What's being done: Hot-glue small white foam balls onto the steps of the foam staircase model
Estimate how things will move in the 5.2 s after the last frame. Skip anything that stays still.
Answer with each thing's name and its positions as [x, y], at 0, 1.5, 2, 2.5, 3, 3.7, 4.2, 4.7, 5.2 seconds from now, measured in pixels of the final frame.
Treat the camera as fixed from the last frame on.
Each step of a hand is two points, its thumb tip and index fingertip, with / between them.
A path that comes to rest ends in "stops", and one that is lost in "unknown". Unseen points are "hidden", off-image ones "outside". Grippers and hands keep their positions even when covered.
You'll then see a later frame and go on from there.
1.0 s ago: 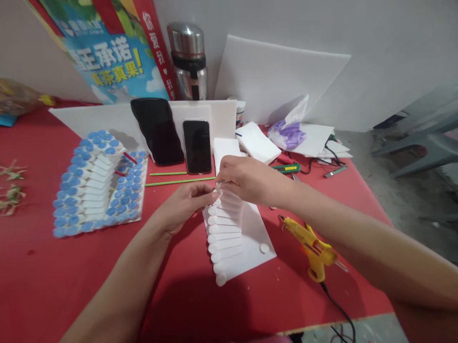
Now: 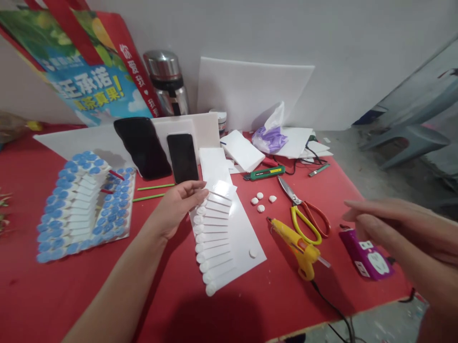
yellow hot glue gun: [299, 246] [310, 244] [317, 223] [266, 211] [261, 217] [254, 238] [244, 240] [243, 240] [243, 246]
small white foam ball: [260, 195] hidden [190, 212] [166, 207] [172, 204] [181, 210] [187, 215] [187, 217] [188, 218]
left hand: [214, 191]/[208, 185] [277, 192]/[279, 191] [194, 222]/[194, 198] [173, 211]/[173, 194] [175, 209]/[173, 190] [182, 216]/[182, 197] [188, 222]/[186, 204] stops
right hand: [363, 223]/[354, 209] [297, 248]/[293, 244] [286, 230]/[272, 218] [258, 214]/[243, 216] [254, 217]/[240, 223] [247, 239]/[235, 243] [234, 242]/[233, 254] [231, 242]/[235, 258] [229, 246]/[237, 261]

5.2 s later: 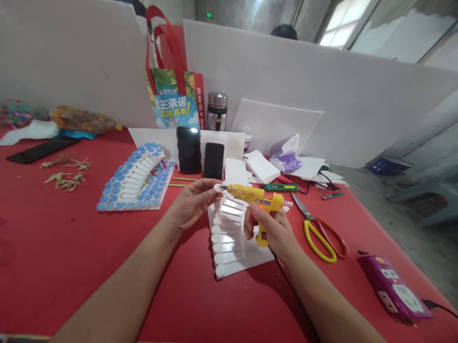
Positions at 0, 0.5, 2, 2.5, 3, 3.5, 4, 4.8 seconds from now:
yellow hot glue gun: [260, 200] [260, 201] [275, 190] [298, 179] [302, 189] [297, 228] [293, 232] [288, 231]
small white foam ball: [218, 188] [216, 186] [216, 183] [230, 162] [228, 154] [225, 150] [229, 152] [231, 160]
left hand: [219, 190]/[218, 183] [217, 189]/[215, 181] [217, 186]/[214, 178] [235, 160]/[229, 163] [228, 153]/[229, 154] [224, 150]/[224, 149] [229, 151]/[229, 150] [234, 158]/[230, 158]
right hand: [249, 202]/[251, 229] [249, 204]/[253, 230] [267, 192]/[259, 212] [292, 179]/[279, 195] [290, 190]/[282, 202] [285, 231]/[291, 245] [282, 237]/[283, 239] [273, 193]/[276, 183]

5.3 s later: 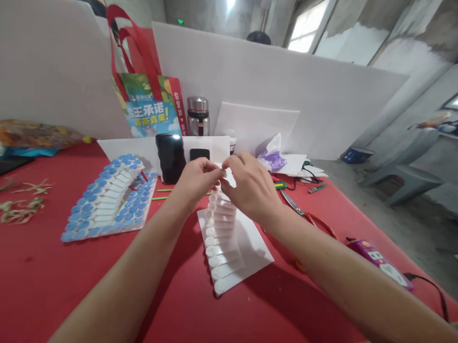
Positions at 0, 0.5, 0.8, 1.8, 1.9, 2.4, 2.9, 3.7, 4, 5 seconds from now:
white foam staircase model: [226, 240] [226, 240] [226, 240] [226, 240] [226, 240] [226, 240] [226, 240] [226, 240] [226, 240] [216, 250]
small white foam ball: [225, 171] [226, 175] [224, 177] [218, 181] [218, 181] [218, 184] hidden hidden hidden [226, 193]
left hand: [224, 174]/[221, 173] [222, 177]/[220, 174] [215, 174]/[212, 182] [221, 179]/[218, 185] [222, 179]/[217, 185] [224, 182]/[217, 187] [224, 183]/[217, 190] [224, 175]/[220, 185] [227, 179]/[222, 187] [227, 192]/[221, 192]
right hand: [225, 177]/[224, 172] [224, 176]/[224, 172] [221, 178]/[224, 176] [218, 184]/[220, 181] [218, 185]/[220, 182] [218, 187]/[220, 183] [233, 166]/[232, 166] [286, 166]/[281, 167] [280, 171]/[275, 172] [246, 210]/[238, 203]

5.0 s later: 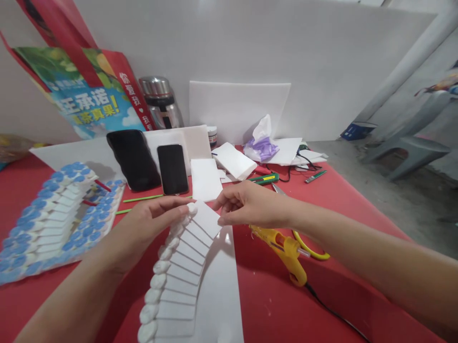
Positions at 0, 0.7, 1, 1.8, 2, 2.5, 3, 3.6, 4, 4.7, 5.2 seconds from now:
white foam staircase model: [190, 276] [184, 281] [184, 280] [184, 291] stops
small white foam ball: [268, 208] [268, 208] [268, 208] [268, 208] [267, 207] [232, 189] [201, 205] [204, 205] [208, 193] [218, 255] [181, 225]
left hand: [193, 206]/[194, 201] [201, 213]/[199, 210] [202, 212]/[199, 212] [176, 195]/[175, 189] [168, 197]/[165, 185] [195, 202]/[195, 203] [200, 210]/[199, 210] [198, 207]/[198, 209] [186, 199]/[187, 196] [219, 267]/[220, 258] [185, 237]/[186, 222]
right hand: [220, 226]/[212, 216] [221, 232]/[208, 221] [220, 232]/[207, 222] [271, 197]/[266, 197] [265, 206]/[270, 207] [230, 196]/[232, 191] [201, 213]/[201, 208] [208, 210]/[199, 199] [207, 204]/[202, 200] [219, 284]/[218, 271] [298, 287]/[304, 263]

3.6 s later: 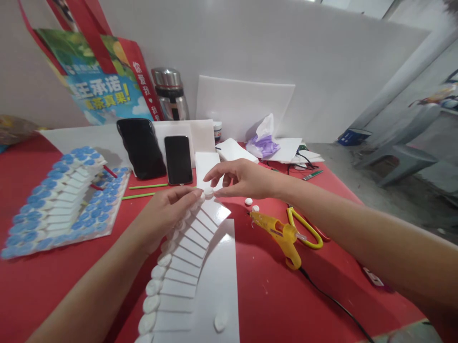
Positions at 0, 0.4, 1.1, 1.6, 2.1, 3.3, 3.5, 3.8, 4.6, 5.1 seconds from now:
yellow hot glue gun: [281, 233] [281, 233] [281, 233] [281, 233] [279, 231] [270, 183] [277, 182] [281, 181] [277, 181] [298, 171]
small white foam ball: [210, 191] [216, 179] [228, 231] [192, 205] [170, 190] [196, 183] [202, 189] [203, 190] [206, 192] [216, 191]
left hand: [206, 191]/[203, 196] [196, 183]/[195, 182] [230, 236]/[232, 228] [200, 210]/[199, 200] [173, 196]/[179, 182] [199, 188]/[198, 179] [214, 187]/[215, 184] [212, 190]/[212, 189] [214, 193]/[210, 190] [222, 195]/[222, 187]
right hand: [215, 195]/[206, 185] [216, 188]/[211, 184] [234, 243]/[229, 239] [293, 268]/[299, 249] [272, 242]/[273, 240] [254, 186]/[249, 198] [259, 185]/[254, 198] [262, 184]/[258, 197] [259, 185]/[255, 195] [280, 174]/[274, 184]

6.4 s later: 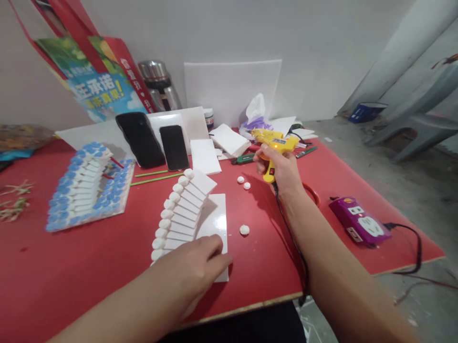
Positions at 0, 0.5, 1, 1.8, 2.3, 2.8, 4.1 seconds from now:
yellow hot glue gun: [276, 145] [269, 146] [261, 149] [261, 151] [265, 147] [274, 143] [273, 142]
small white foam ball: hidden [185, 157] [192, 164] [193, 166] [195, 157] hidden [242, 198]
small white foam ball: [247, 186] [247, 186] [247, 186] [247, 186] [247, 186] [247, 186] [206, 167]
left hand: [213, 270]/[227, 268] [193, 158]/[186, 155] [197, 167]/[196, 164] [197, 170]/[196, 162] [200, 162]/[201, 156] [236, 214]/[238, 209] [213, 169]/[214, 166]
right hand: [260, 143]/[260, 154] [254, 147]/[254, 156] [248, 152]/[246, 162] [247, 153]/[246, 163] [250, 149]/[250, 159] [259, 145]/[259, 154] [259, 144]/[255, 152]

